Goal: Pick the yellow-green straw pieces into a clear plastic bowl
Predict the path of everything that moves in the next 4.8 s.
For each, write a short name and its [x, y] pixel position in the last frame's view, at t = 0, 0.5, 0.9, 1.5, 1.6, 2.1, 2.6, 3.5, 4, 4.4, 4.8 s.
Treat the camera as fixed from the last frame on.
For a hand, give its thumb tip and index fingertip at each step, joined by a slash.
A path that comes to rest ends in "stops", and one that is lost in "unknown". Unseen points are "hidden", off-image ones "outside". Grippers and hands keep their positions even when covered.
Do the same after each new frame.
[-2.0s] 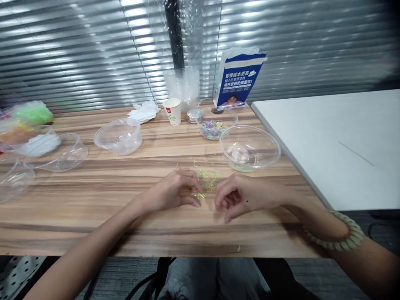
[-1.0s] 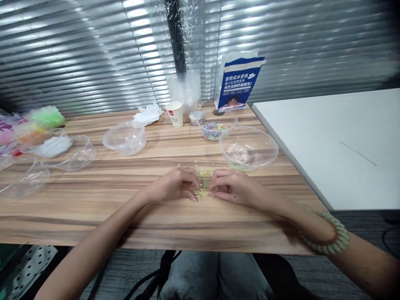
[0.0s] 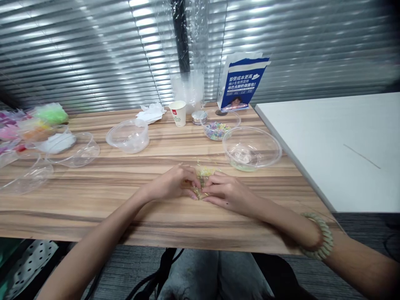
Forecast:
left hand: [200, 199]/[201, 194] [199, 195]/[197, 192] [200, 196]/[197, 192] [199, 188]/[198, 192] [201, 188]/[199, 192] [194, 176]/[195, 180] [204, 177]/[199, 177] [205, 179]/[202, 178] [206, 180]/[202, 179] stops
right hand: [205, 199]/[203, 201] [202, 198]/[201, 200] [202, 196]/[200, 200] [204, 197]/[201, 203] [203, 197]/[201, 201] [213, 181]/[210, 184] [213, 179]/[210, 183] [211, 181]/[207, 183] [210, 181]/[207, 181] [210, 183]/[203, 178] [208, 184]/[202, 182]

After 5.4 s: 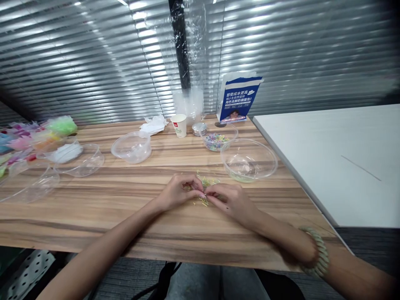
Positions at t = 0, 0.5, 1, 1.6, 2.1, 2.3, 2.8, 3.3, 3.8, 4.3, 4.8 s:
left hand: [206, 196]/[202, 194] [206, 196]/[203, 194] [205, 198]/[202, 194] [199, 177]/[195, 178] [185, 167]/[186, 165] [190, 172]/[193, 174] [194, 165]/[199, 165] [200, 169]/[201, 170] [197, 172]/[198, 174] [196, 165]/[194, 166] [201, 166]/[196, 165]
right hand: [207, 196]/[203, 198] [206, 197]/[203, 198] [207, 197]/[204, 199] [236, 169]/[231, 169] [248, 151]/[243, 152] [249, 150]/[246, 151] [251, 149]/[245, 145] [252, 150]/[245, 152] [255, 148]/[256, 158] [251, 152]/[246, 146] [245, 163]/[236, 152]

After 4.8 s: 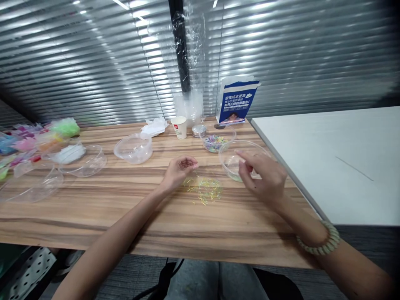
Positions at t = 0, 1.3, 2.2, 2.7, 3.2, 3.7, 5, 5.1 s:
clear plastic bowl: [240, 159] [240, 159] [222, 167] [176, 146] [178, 149] stops
left hand: [201, 167]/[196, 165] [196, 175]/[194, 177] [206, 171]/[206, 153] [160, 151]/[166, 148] [165, 152]/[171, 153] [164, 153]/[170, 151] [163, 152]/[173, 153] [163, 153]/[173, 154]
right hand: [243, 163]/[234, 152] [250, 150]/[245, 150] [244, 154]/[240, 155] [228, 167]/[226, 169] [206, 167]/[203, 167] [209, 160]/[208, 163] [213, 170]/[212, 171] [213, 173]/[213, 173]

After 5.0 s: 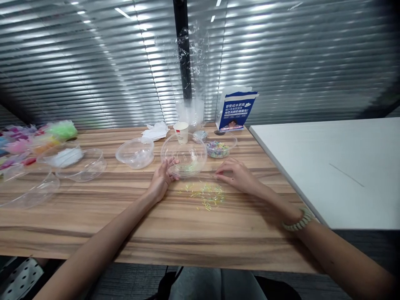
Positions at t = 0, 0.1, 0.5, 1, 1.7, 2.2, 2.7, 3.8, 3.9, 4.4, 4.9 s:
clear plastic bowl: [184, 156] [184, 155] [186, 158] [191, 159] [183, 154] [189, 159] [199, 166] [202, 169] [202, 169] [188, 160] [183, 153]
left hand: [168, 157]/[176, 158] [167, 157]/[176, 158] [169, 159]/[177, 158] [173, 162]/[180, 158] [167, 157]/[176, 158] [173, 163]/[179, 158] [185, 174]/[186, 161] [190, 178]/[189, 163] [191, 178]/[188, 164] [177, 166]/[176, 156] [169, 160]/[172, 156]
right hand: [216, 175]/[215, 176] [216, 179]/[215, 178] [217, 177]/[216, 179] [223, 165]/[219, 168] [216, 177]/[214, 178] [216, 185]/[215, 187] [204, 174]/[203, 176] [195, 178]/[196, 183] [193, 177]/[193, 182] [222, 167]/[212, 166] [226, 171]/[224, 174]

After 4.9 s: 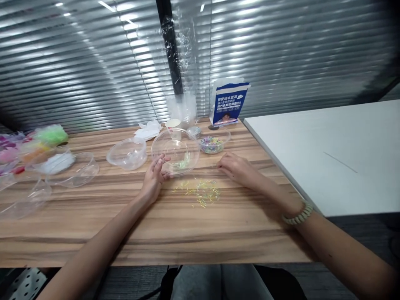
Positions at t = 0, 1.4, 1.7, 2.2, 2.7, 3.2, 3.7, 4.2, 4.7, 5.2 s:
clear plastic bowl: [175, 152] [187, 161] [184, 157] [182, 156] [184, 157] [190, 161] [199, 169] [185, 157] stops
left hand: [162, 160]/[165, 155] [173, 168]/[175, 158] [168, 164]/[173, 156] [166, 163]/[171, 156] [167, 164]/[172, 156] [173, 167]/[177, 158] [181, 175]/[184, 162] [168, 164]/[173, 158] [172, 165]/[175, 158] [172, 166]/[175, 158]
right hand: [221, 167]/[219, 170] [210, 167]/[201, 164] [221, 180]/[218, 178] [219, 199]/[220, 200] [217, 195]/[219, 202] [221, 176]/[216, 179] [216, 176]/[208, 173] [211, 196]/[209, 197] [208, 198]/[207, 200] [210, 192]/[208, 198]

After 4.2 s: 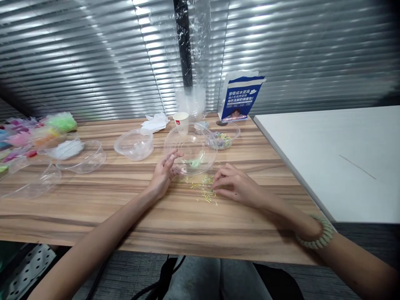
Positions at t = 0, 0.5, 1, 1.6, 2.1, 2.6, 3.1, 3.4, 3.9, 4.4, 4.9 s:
clear plastic bowl: [191, 150] [194, 153] [193, 152] [194, 155] [193, 151] [193, 152] [193, 152] [193, 152] [199, 156] [195, 152] [190, 148]
left hand: [174, 156]/[179, 150] [178, 157]/[181, 151] [177, 157]/[180, 151] [180, 158]/[181, 151] [178, 157]/[180, 151] [178, 157]/[180, 151] [178, 157]/[180, 151] [178, 157]/[181, 151] [182, 161]/[184, 153] [180, 157]/[182, 151] [176, 154]/[178, 151]
right hand: [215, 191]/[213, 192] [212, 192]/[210, 194] [214, 186]/[212, 192] [219, 176]/[217, 176] [208, 189]/[209, 190] [209, 188]/[210, 188] [209, 187]/[208, 191] [207, 186]/[209, 191] [220, 170]/[216, 173] [211, 183]/[206, 182] [200, 186]/[199, 190]

